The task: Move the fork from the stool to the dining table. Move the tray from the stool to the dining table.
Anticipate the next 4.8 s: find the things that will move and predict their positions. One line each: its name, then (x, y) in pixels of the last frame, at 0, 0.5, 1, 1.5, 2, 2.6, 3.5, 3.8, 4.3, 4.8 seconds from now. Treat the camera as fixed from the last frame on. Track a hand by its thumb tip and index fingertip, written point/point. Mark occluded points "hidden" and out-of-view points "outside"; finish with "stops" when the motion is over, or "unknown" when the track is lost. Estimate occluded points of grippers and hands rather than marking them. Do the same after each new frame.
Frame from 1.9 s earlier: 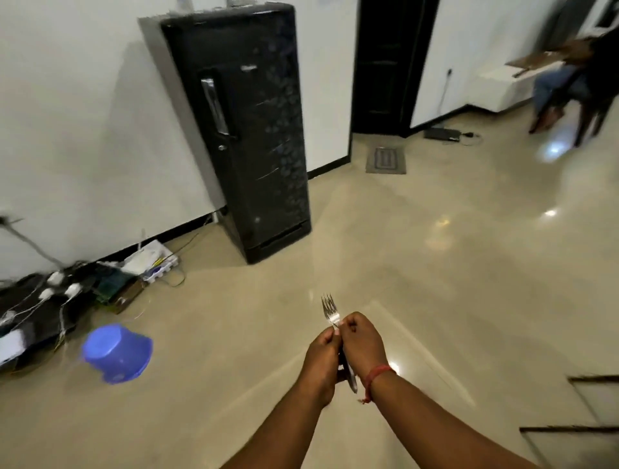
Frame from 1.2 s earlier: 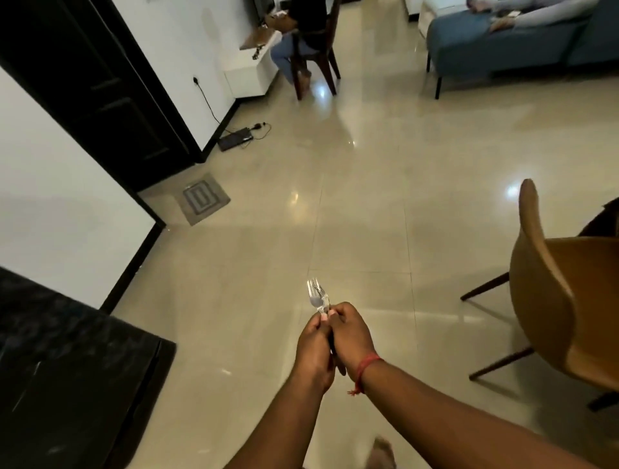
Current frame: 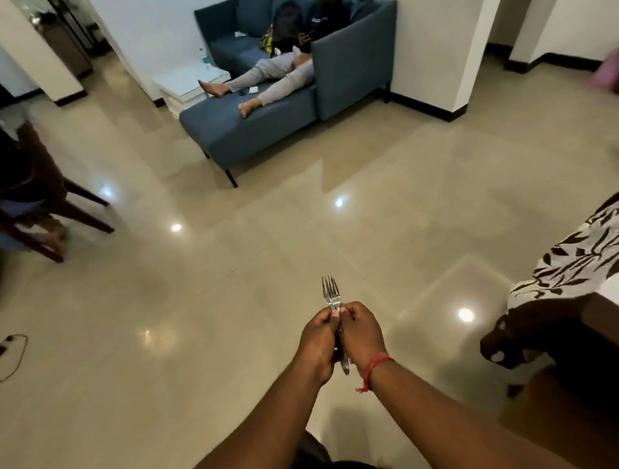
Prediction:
silver fork: (338, 322) (402, 206) (525, 186) outside outside outside outside outside hidden hidden
silver fork: (336, 322) (402, 196) (531, 172) outside outside outside outside outside hidden hidden
left hand: (340, 316)/(354, 311) (405, 192)/(415, 194) (534, 172)/(542, 174) outside outside outside outside outside outside outside
right hand: (344, 313)/(336, 317) (408, 196)/(402, 193) (541, 173)/(535, 170) outside outside outside outside outside outside outside

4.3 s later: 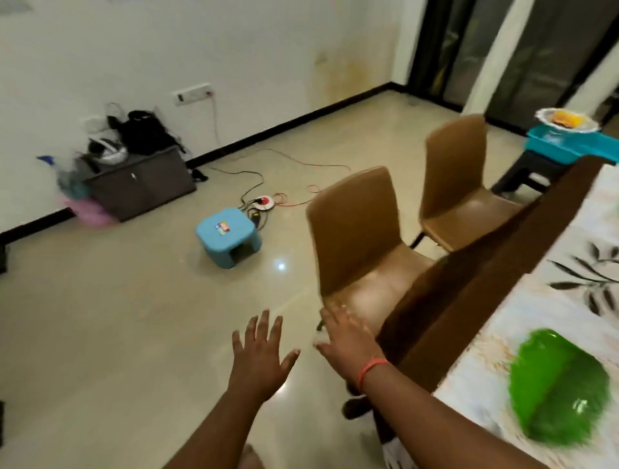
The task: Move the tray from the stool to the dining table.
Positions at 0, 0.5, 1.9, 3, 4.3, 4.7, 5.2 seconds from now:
ornate silver tray with packets: (567, 121) (567, 121) (567, 121) (567, 121) (555, 116) (594, 110) (613, 137)
left hand: (297, 348)/(278, 319) (178, 276)/(166, 256) (344, 112)/(346, 108) (506, 77)/(509, 78) (580, 91)/(579, 93) (612, 78)/(618, 80) outside
right hand: (313, 338)/(321, 304) (196, 266)/(218, 244) (353, 113)/(369, 116) (519, 89)/(534, 96) (544, 112)/(554, 116) (587, 99)/(595, 100) (597, 106)/(607, 109)

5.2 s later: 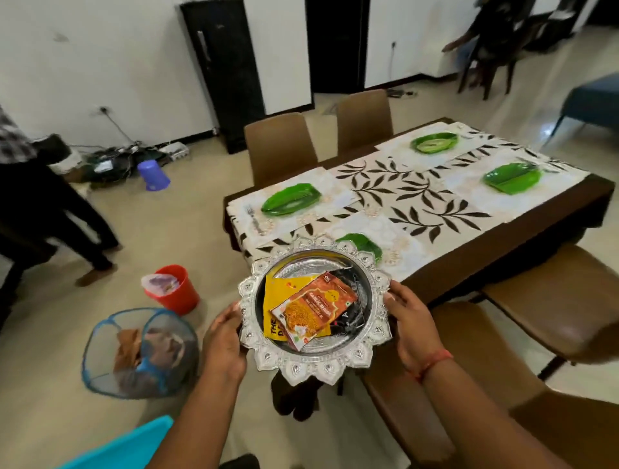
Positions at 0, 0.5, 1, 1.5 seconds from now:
ornate silver tray with packets: (315, 308) (365, 225) (409, 177) (408, 168)
left hand: (244, 314)/(243, 307) (307, 213)/(309, 207) (364, 171)/(366, 166) (368, 161)/(367, 159)
right hand: (384, 299)/(381, 282) (422, 231)/(424, 227) (457, 183)/(458, 177) (451, 168)/(454, 168)

